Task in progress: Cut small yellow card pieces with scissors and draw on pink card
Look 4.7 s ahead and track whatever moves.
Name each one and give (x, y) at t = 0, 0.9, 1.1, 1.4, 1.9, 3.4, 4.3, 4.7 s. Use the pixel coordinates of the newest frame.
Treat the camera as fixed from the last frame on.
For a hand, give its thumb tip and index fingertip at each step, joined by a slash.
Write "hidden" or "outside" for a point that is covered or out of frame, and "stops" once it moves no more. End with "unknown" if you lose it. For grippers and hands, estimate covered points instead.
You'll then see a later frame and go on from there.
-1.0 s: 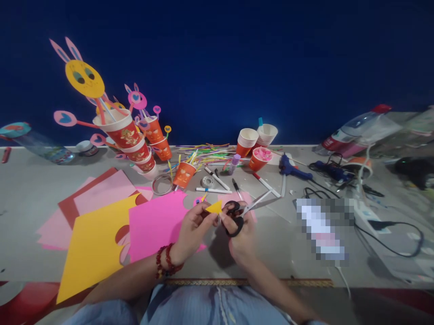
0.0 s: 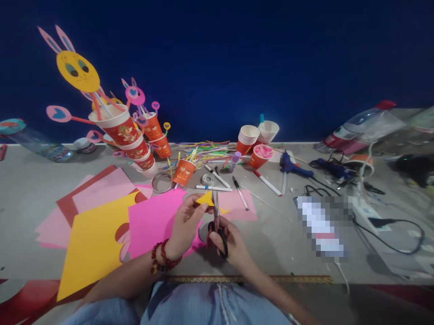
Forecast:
black-handled scissors: (217, 222) (216, 222) (218, 221) (225, 225) (229, 232) stops
small yellow card piece: (206, 199) (206, 199) (206, 199) (209, 202) (214, 210) stops
left hand: (207, 203)/(208, 201) (207, 203)/(207, 202) (207, 202)/(208, 202) (210, 205)/(212, 202) (217, 213)/(216, 216) stops
right hand: (209, 234)/(213, 235) (204, 232)/(215, 234) (207, 230)/(216, 234) (220, 237)/(225, 238) (226, 246)/(236, 243) (225, 246)/(236, 240) stops

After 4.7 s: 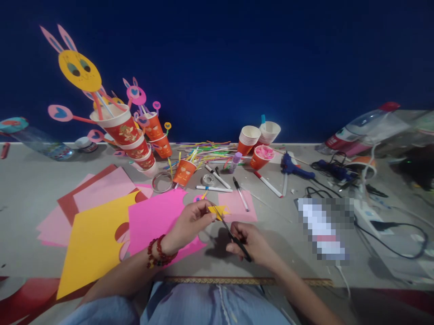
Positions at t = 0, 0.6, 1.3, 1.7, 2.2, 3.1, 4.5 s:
black-handled scissors: (230, 234) (231, 233) (231, 233) (232, 237) (242, 210) (241, 214) (222, 231)
left hand: (217, 214)/(217, 217) (217, 214)/(218, 216) (217, 214)/(218, 214) (214, 210)/(214, 211) (218, 216)/(217, 219) (216, 212)/(214, 217) (212, 210)/(208, 217)
right hand: (225, 248)/(239, 242) (223, 246)/(241, 240) (223, 245)/(239, 240) (229, 256)/(237, 244) (223, 222)/(232, 210) (219, 216)/(229, 211) (215, 241)/(229, 242)

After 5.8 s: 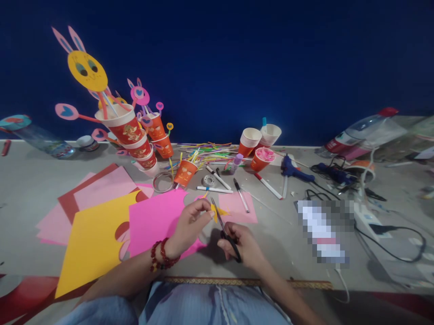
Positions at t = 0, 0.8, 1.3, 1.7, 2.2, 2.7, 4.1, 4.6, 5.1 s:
black-handled scissors: (224, 231) (230, 229) (240, 212) (239, 212) (243, 213) (243, 213) (246, 216) (245, 215) (224, 229)
small yellow card piece: (214, 212) (215, 214) (221, 223) (221, 223) (221, 216) (220, 216) (215, 215) (215, 216) (209, 209)
left hand: (214, 211)/(209, 217) (214, 213)/(210, 218) (219, 223)/(217, 230) (219, 225)/(218, 231) (222, 219)/(219, 225) (221, 219)/(218, 225) (219, 218)/(218, 220) (219, 216)/(216, 220) (213, 209)/(211, 213)
right hand: (215, 241)/(231, 241) (219, 238)/(236, 239) (220, 224)/(231, 213) (221, 223)/(231, 212) (224, 217)/(235, 211) (222, 219)/(233, 214) (224, 215)/(233, 212) (223, 217)/(231, 213) (215, 237)/(225, 238)

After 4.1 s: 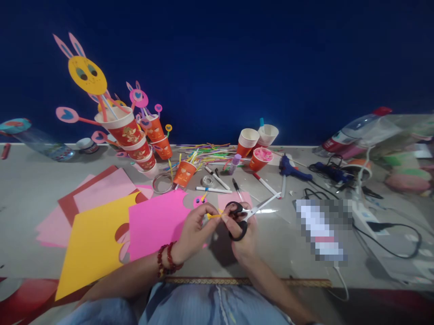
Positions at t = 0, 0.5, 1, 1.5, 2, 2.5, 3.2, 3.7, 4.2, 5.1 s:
black-handled scissors: (245, 215) (244, 215) (223, 229) (219, 228) (219, 228) (238, 218) (241, 215) (228, 232) stops
small yellow card piece: (214, 215) (214, 215) (208, 209) (207, 209) (207, 209) (213, 214) (214, 212) stops
left hand: (218, 218)/(217, 220) (218, 216)/(215, 219) (212, 209)/(210, 213) (212, 209)/(209, 213) (212, 209)/(209, 213) (215, 215)/(214, 218) (220, 215)/(218, 220) (217, 214)/(217, 216) stops
right hand: (223, 214)/(232, 212) (222, 217)/(230, 213) (214, 237)/(224, 237) (209, 239)/(222, 239) (209, 237)/(220, 239) (221, 228)/(229, 220) (222, 217)/(230, 213) (222, 245)/(234, 245) stops

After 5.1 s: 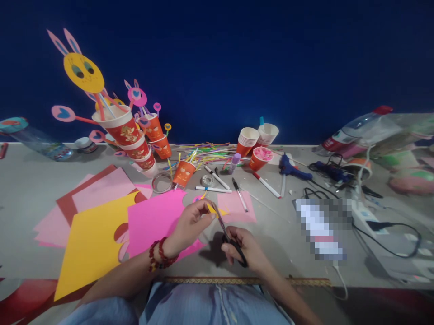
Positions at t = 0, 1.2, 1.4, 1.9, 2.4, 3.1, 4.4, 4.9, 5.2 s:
black-handled scissors: (227, 234) (227, 234) (227, 232) (275, 218) (268, 216) stops
small yellow card piece: (212, 209) (211, 208) (210, 208) (213, 210) (215, 212) (222, 217) (230, 219) (229, 216) (229, 214)
left hand: (215, 213)/(215, 217) (215, 213)/(216, 216) (215, 212)/(216, 215) (219, 215)/(216, 215) (221, 219)/(215, 215) (221, 223)/(222, 225) (219, 233)/(226, 220) (222, 239)/(229, 222) (221, 239)/(230, 222)
right hand: (220, 244)/(233, 246) (218, 244)/(233, 244) (219, 242)/(235, 244) (268, 215)/(280, 227) (267, 221)/(279, 220) (222, 220)/(226, 222) (227, 210)/(230, 216) (231, 209)/(231, 212) (237, 219)/(230, 217)

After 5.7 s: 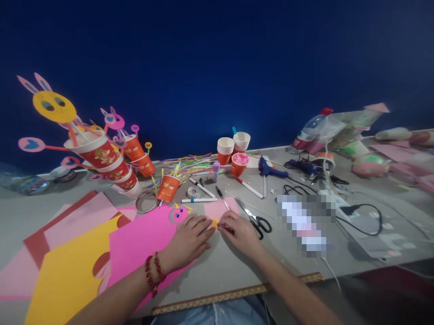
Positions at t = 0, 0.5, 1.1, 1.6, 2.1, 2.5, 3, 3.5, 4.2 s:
left hand: (210, 246)/(217, 230) (208, 241)/(215, 228) (209, 225)/(210, 224) (204, 205)/(203, 206) (197, 171)/(200, 174) (208, 228)/(216, 224) (200, 230)/(212, 226) stops

